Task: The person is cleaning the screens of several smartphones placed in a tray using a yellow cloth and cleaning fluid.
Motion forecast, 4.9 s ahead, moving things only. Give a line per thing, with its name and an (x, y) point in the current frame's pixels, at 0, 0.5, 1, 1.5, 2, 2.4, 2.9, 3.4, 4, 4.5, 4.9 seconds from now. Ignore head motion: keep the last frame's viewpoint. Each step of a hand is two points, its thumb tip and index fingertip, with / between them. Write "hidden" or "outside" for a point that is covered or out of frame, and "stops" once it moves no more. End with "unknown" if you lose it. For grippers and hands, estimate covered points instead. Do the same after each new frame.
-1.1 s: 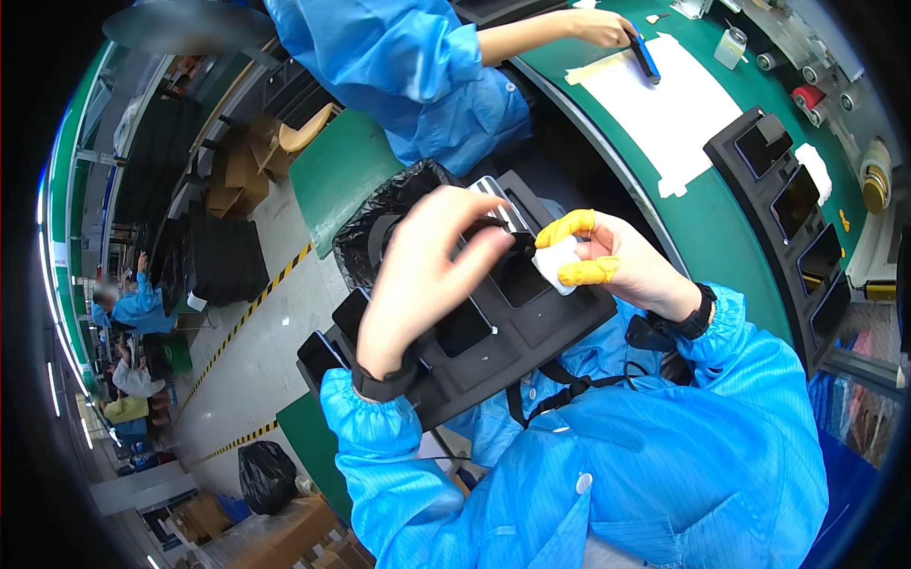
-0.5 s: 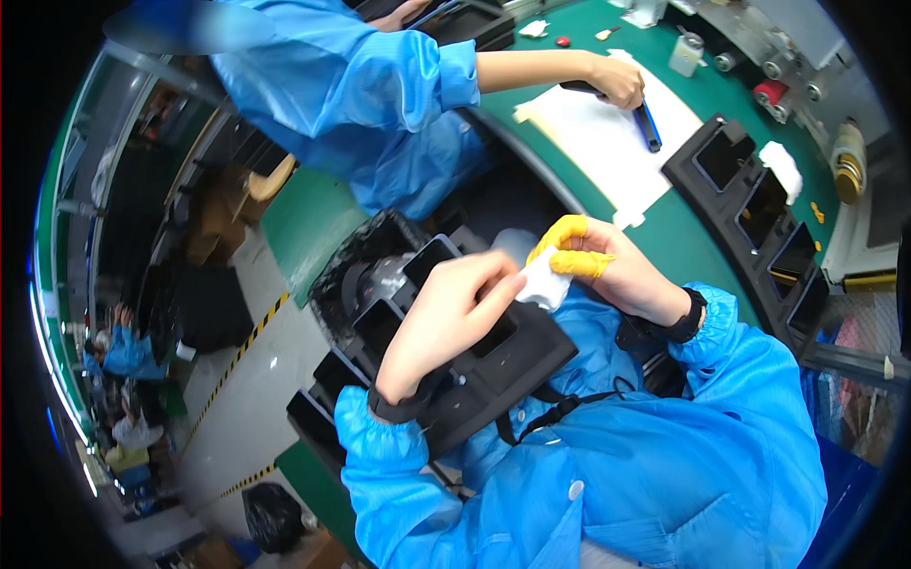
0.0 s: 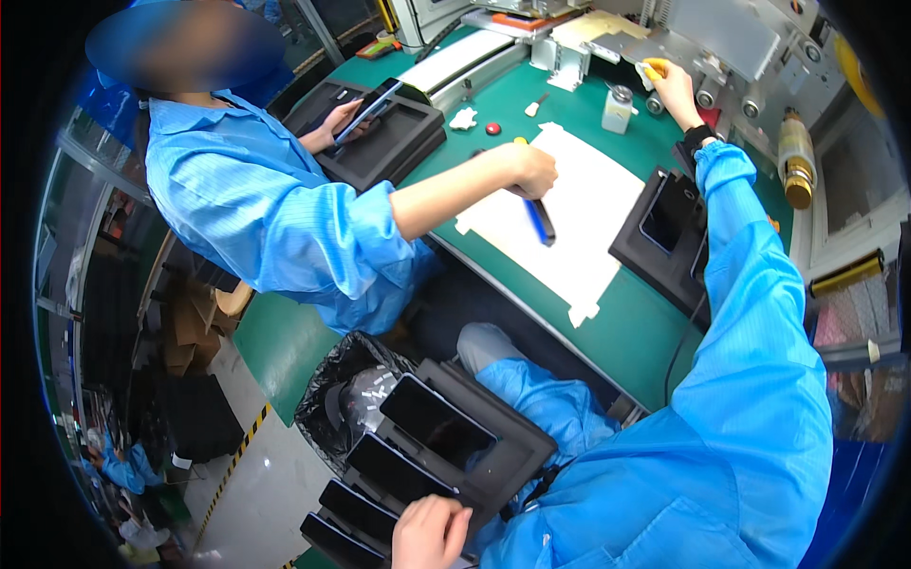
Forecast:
small white cleaning wipe: (645, 74) (619, 93) (624, 87) (588, 141) (488, 457) (495, 462) (452, 447) (393, 410) (414, 380) (431, 404) (378, 368)
dark gray foam tray of four smartphones: (424, 472) (425, 480) (413, 477) (411, 481) (408, 493) (408, 493) (412, 491) stops
left hand: (465, 533)/(461, 535) (460, 499)/(457, 504) (477, 531)/(469, 534) (494, 519)/(483, 517) (507, 473)/(470, 464) (505, 482)/(477, 473) (506, 483)/(496, 478) stops
right hand: (643, 70)/(641, 62) (628, 99)/(622, 90) (632, 93)/(627, 84) (608, 139)/(594, 123) (502, 450)/(482, 434) (497, 461)/(484, 447) (471, 433)/(444, 442) (423, 432)/(422, 426) (441, 407)/(434, 398) (457, 407)/(448, 406) (412, 388)/(403, 387)

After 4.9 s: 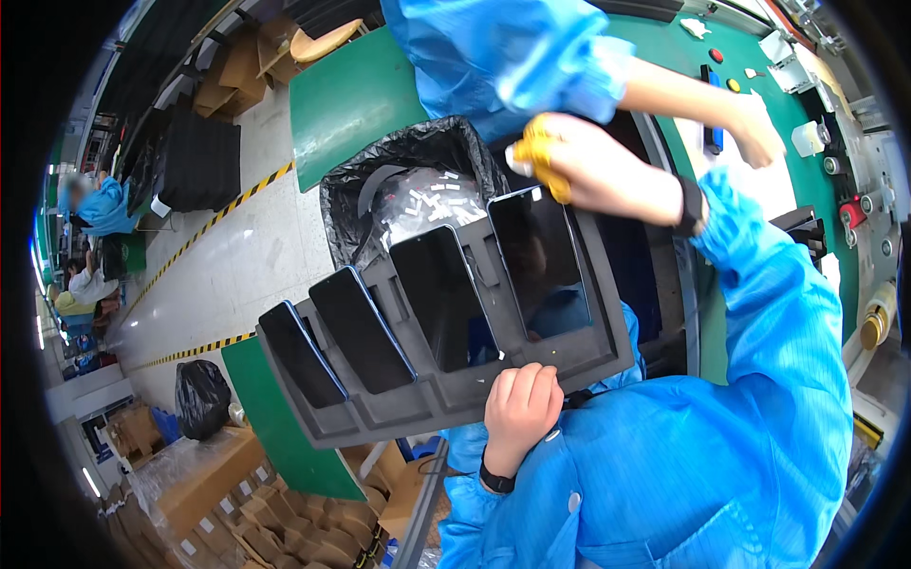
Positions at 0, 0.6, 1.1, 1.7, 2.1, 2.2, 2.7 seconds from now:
small white cleaning wipe: (517, 158) (505, 262) (545, 312) (547, 346) (568, 305) (580, 327) (451, 296)
dark gray foam tray of four smartphones: (444, 323) (448, 322) (442, 321) (439, 327) (438, 328) (433, 327) (426, 335)
left hand: (549, 379)/(551, 371) (554, 376)/(553, 368) (548, 376)/(550, 370) (547, 380)/(548, 373) (540, 392)/(541, 387) (506, 394)/(506, 388) (486, 401)/(488, 397)
right hand: (540, 205)/(533, 198) (532, 265)/(525, 254) (567, 323)/(551, 311) (571, 349)/(549, 340) (587, 315)/(578, 307) (603, 332)/(588, 324) (477, 300)/(458, 290)

